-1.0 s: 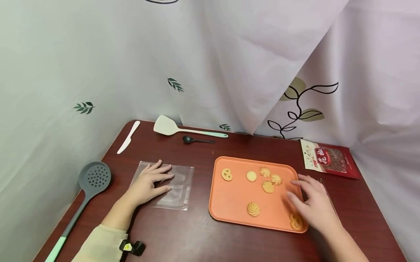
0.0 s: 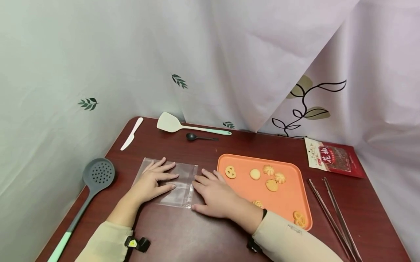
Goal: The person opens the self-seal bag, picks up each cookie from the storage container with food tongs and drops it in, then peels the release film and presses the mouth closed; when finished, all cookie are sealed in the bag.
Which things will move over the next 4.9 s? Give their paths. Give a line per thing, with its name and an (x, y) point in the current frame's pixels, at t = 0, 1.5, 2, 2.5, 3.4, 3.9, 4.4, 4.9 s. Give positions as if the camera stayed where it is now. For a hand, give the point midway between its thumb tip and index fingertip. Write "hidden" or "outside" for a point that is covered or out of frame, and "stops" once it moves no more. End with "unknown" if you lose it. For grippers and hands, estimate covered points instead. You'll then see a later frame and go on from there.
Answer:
left hand: (172, 184) (173, 182) (170, 178) (165, 183) (161, 182) (160, 179) (156, 176) (156, 176)

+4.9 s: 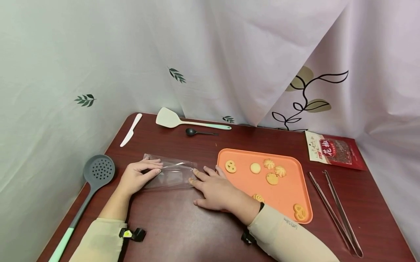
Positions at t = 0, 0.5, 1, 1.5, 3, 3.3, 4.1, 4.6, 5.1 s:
metal food tongs: (336, 210) (336, 210) (336, 210) (336, 210) (348, 180) (317, 174) (265, 178) (264, 182) (263, 183)
right hand: (187, 193) (192, 191) (300, 184) (345, 203) (341, 190) (307, 181) (259, 186) stops

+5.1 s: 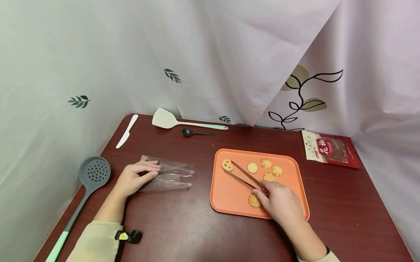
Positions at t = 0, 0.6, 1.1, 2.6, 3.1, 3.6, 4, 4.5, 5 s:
metal food tongs: (255, 184) (241, 186) (221, 189) (187, 183) (183, 183) (184, 183) (192, 183) (226, 183) (249, 174)
pretzel-shaped cookie: (227, 165) (210, 170) (190, 177) (156, 182) (153, 183) stops
right hand: (254, 189) (242, 191) (223, 193) (188, 188) (184, 190) (186, 189) (195, 188) (224, 187) (252, 179)

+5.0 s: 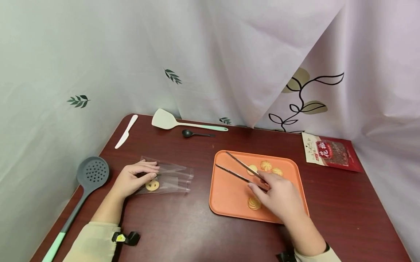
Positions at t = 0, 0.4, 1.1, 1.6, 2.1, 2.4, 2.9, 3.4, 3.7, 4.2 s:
metal food tongs: (249, 176) (277, 177) (294, 179) (293, 181) (293, 181) (293, 182) (292, 180) (276, 181) (260, 186) (232, 192)
swirl cookie: (266, 166) (266, 166) (266, 166) (266, 166) (266, 166) (266, 166) (264, 165) (245, 165) (229, 172) (200, 180)
right hand: (252, 181) (279, 183) (298, 187) (294, 189) (292, 189) (292, 189) (292, 189) (276, 191) (261, 193) (233, 202)

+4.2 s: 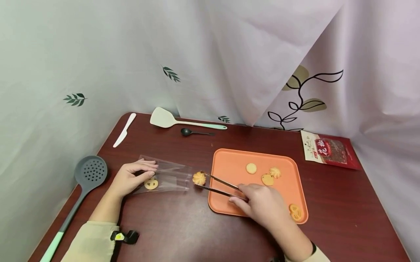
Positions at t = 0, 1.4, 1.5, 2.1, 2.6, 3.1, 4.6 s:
metal food tongs: (231, 191) (202, 186) (199, 185) (187, 182) (185, 182) (186, 181) (269, 178)
swirl cookie: (199, 178) (171, 175) (168, 174) (159, 173) stops
right hand: (233, 201) (200, 194) (197, 192) (183, 188) (181, 189) (183, 187) (271, 188)

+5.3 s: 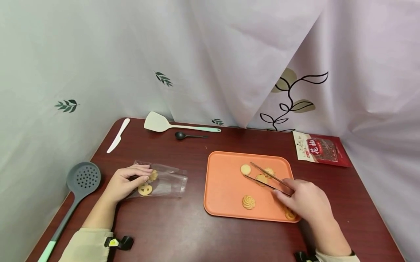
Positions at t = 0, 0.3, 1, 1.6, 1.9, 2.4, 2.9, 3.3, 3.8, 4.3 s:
metal food tongs: (275, 183) (274, 183) (273, 184) (261, 183) (247, 186) (233, 189) (220, 190) (210, 190) (200, 189) (187, 188)
plain round cookie: (245, 170) (245, 170) (246, 168) (234, 168) (218, 173) (203, 177) (190, 180) (179, 181) (170, 182) (157, 181)
right hand: (278, 191) (275, 192) (275, 194) (264, 193) (249, 194) (234, 196) (221, 197) (213, 198) (202, 198) (189, 196)

